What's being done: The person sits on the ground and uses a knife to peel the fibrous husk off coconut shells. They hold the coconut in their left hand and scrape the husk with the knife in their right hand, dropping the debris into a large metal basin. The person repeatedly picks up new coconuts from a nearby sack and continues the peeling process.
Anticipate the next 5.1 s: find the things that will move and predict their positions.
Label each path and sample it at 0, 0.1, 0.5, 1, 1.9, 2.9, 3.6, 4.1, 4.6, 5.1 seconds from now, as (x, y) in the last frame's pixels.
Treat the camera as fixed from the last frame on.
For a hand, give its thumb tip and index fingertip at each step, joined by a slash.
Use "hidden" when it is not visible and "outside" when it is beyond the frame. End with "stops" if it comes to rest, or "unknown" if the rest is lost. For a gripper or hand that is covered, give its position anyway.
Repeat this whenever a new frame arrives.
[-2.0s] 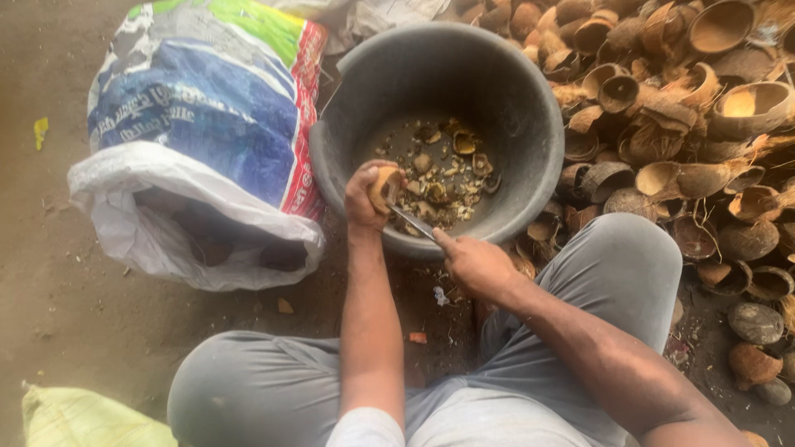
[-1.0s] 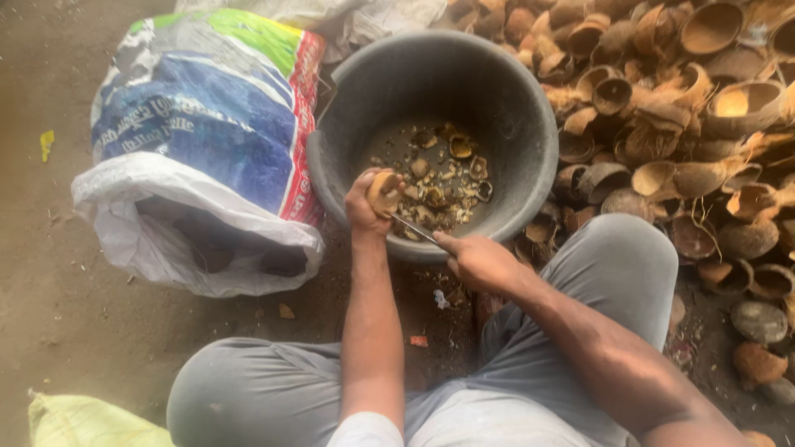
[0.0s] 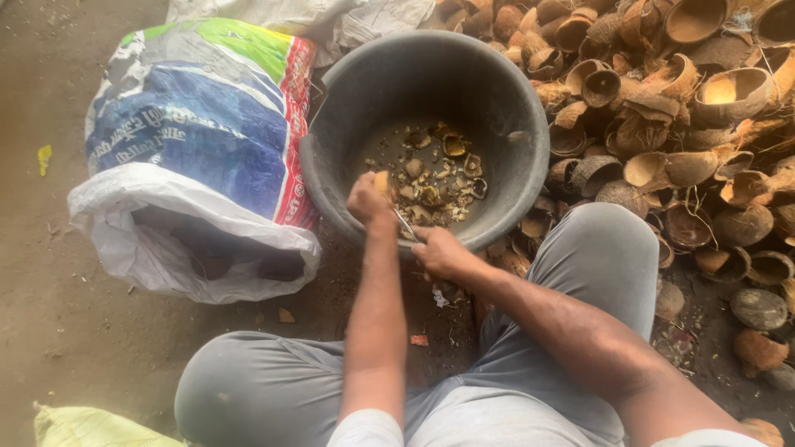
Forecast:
metal knife: (407, 227) (406, 232) (407, 214) (409, 207) (414, 192) (442, 237) (441, 236) (437, 238) (427, 235) (430, 232)
small coconut shell piece: (380, 184) (380, 197) (346, 192) hidden hidden hidden hidden hidden hidden hidden
tufted coconut shell: hidden hidden hidden hidden hidden (376, 201) (392, 198) (408, 196) (381, 184) (394, 190)
left hand: (370, 177)/(374, 175) (365, 177)/(374, 173) (337, 181)/(340, 176) (469, 131)/(464, 103) (269, 239)/(271, 238) (351, 196)/(363, 178) (373, 188)/(388, 174) (386, 186)/(405, 172) (362, 180)/(371, 168) (380, 182)/(383, 170)
right hand: (418, 248)/(412, 230) (422, 255)/(411, 237) (423, 243)/(420, 214) (431, 240)/(424, 210) (423, 227)/(427, 194) (490, 275)/(477, 242) (481, 269)/(468, 241) (462, 266)/(455, 240) (460, 265)/(451, 240) (456, 256)/(448, 232)

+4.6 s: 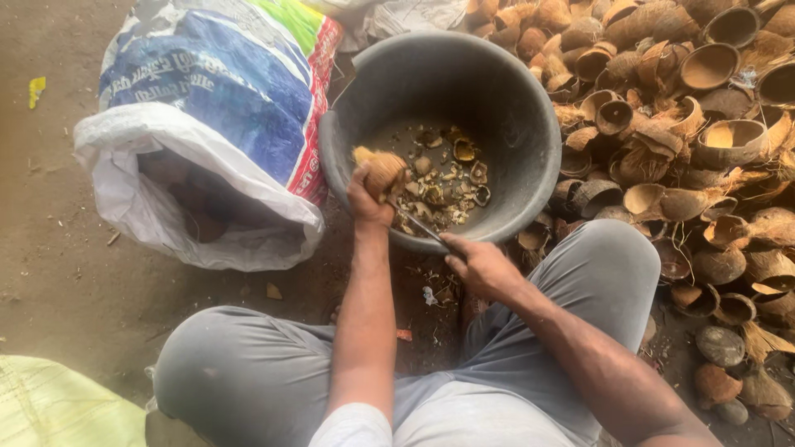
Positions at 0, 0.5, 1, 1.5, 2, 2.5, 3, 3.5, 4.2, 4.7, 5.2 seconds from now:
tufted coconut shell: (384, 173) (396, 180) (390, 182) (396, 184) (372, 176) (380, 187) (392, 183) (381, 185) (388, 187) (386, 186) (375, 187)
large gray basin: (440, 142) (440, 142) (440, 142) (440, 142) (440, 174) (432, 167) (441, 165) stops
left hand: (368, 164)/(376, 156) (385, 168)/(388, 159) (375, 166)/(385, 173) (388, 167)/(392, 167) (365, 157)/(372, 161) (364, 166)/(381, 167) (374, 169)/(387, 165) (367, 171)/(378, 182) (377, 167)/(381, 170) (367, 169)/(374, 168) (362, 169)/(368, 171)
right hand: (450, 260)/(444, 236) (449, 250)/(443, 227) (444, 234)/(443, 230) (442, 244)/(439, 228) (419, 307)/(413, 279) (474, 255)/(478, 246) (433, 247)/(441, 247) (438, 229)/(441, 234) (438, 239)/(446, 242) (430, 241)/(431, 237) (436, 234)/(442, 241)

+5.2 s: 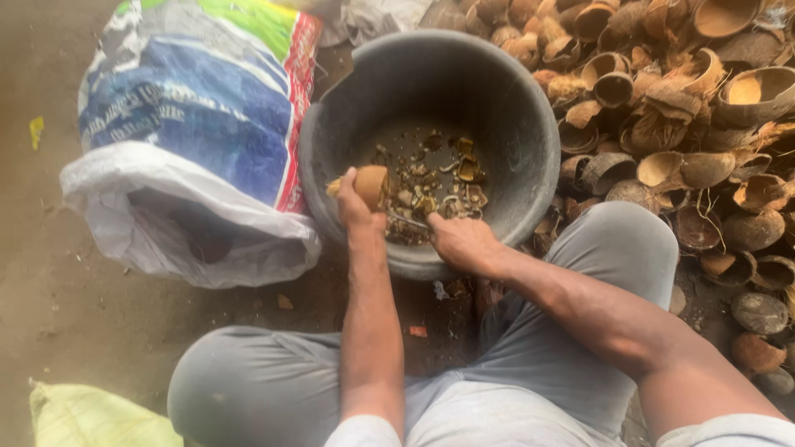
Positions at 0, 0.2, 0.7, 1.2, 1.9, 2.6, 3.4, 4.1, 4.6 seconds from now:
left hand: (350, 171)/(359, 171) (343, 174)/(357, 182) (351, 165)/(360, 157) (336, 173)/(351, 177) (354, 171)/(360, 159) (339, 165)/(353, 161) (340, 172)/(346, 168) (343, 176)/(356, 169) (335, 184)/(347, 180)
right hand: (435, 228)/(442, 233) (437, 219)/(441, 223) (431, 228)/(437, 228) (435, 216)/(440, 220) (428, 237)/(434, 237) (432, 233)/(437, 236) (436, 229)/(434, 226) (424, 241)/(428, 243) (436, 221)/(436, 220)

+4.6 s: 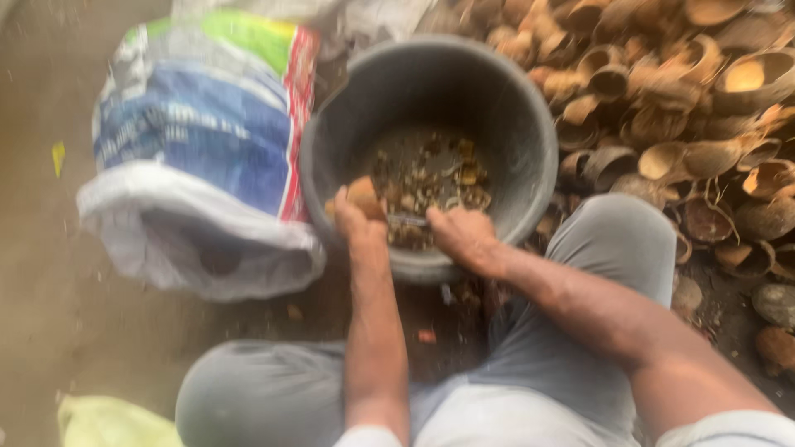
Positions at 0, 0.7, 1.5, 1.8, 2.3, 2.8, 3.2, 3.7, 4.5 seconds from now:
left hand: (339, 190)/(351, 185) (342, 181)/(352, 177) (329, 179)/(345, 169) (333, 182)/(341, 169) (332, 187)/(338, 175) (323, 184)/(353, 168) (342, 183)/(368, 170) (339, 182)/(366, 171) (342, 180)/(374, 171)
right hand: (437, 220)/(438, 220) (438, 227)/(448, 226) (427, 239)/(441, 241) (420, 230)/(435, 231) (414, 237)/(416, 249) (444, 239)/(447, 230) (433, 226)/(440, 230) (432, 240)/(432, 232) (435, 235)/(433, 231)

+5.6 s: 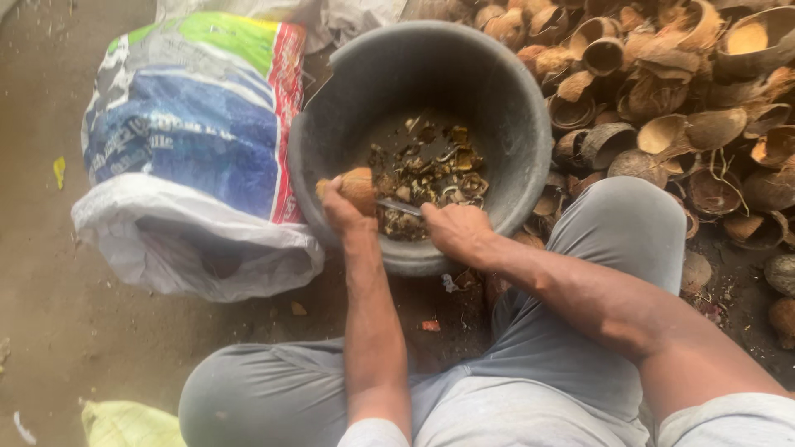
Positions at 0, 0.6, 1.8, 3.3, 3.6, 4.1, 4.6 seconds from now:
metal knife: (401, 206) (429, 149) (469, 175) (361, 158) (383, 180) (425, 214) (433, 206)
tufted coconut shell: (355, 190) (359, 173) hidden hidden hidden hidden hidden
tufted coconut shell: hidden hidden hidden (228, 247) (307, 212) (368, 182) (373, 180)
left hand: (334, 179)/(343, 174) (369, 168)/(357, 156) (474, 94)/(472, 75) (190, 256)/(202, 232) (262, 210)/(289, 182) (342, 178)/(358, 159) (349, 174)/(363, 156)
right hand: (432, 218)/(438, 219) (450, 185)/(455, 181) (454, 182)/(460, 179) (395, 190)/(396, 173) (415, 217)/(410, 187) (466, 245)/(455, 214) (471, 234)/(460, 207)

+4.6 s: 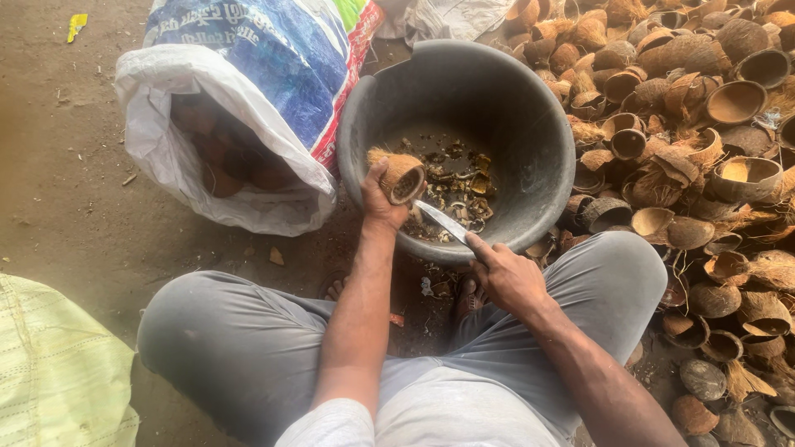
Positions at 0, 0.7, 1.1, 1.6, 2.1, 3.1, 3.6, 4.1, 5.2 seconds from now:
metal knife: (447, 223) (448, 228) (441, 231) (435, 225) (435, 229) (425, 227) (431, 237) (428, 241) (440, 218)
left hand: (386, 161)/(398, 153) (402, 165)/(411, 157) (391, 162)/(406, 162) (384, 160)/(399, 161) (386, 163)/(398, 154) (379, 170)/(388, 170) (373, 159)/(393, 154) (377, 160)/(399, 157) (378, 165)/(398, 160)
right hand: (474, 262)/(470, 234) (473, 262)/(470, 238) (461, 267)/(458, 240) (453, 262)/(448, 236) (463, 268)/(453, 237) (445, 259)/(435, 241) (453, 268)/(443, 237) (452, 274)/(442, 242) (462, 255)/(454, 224)

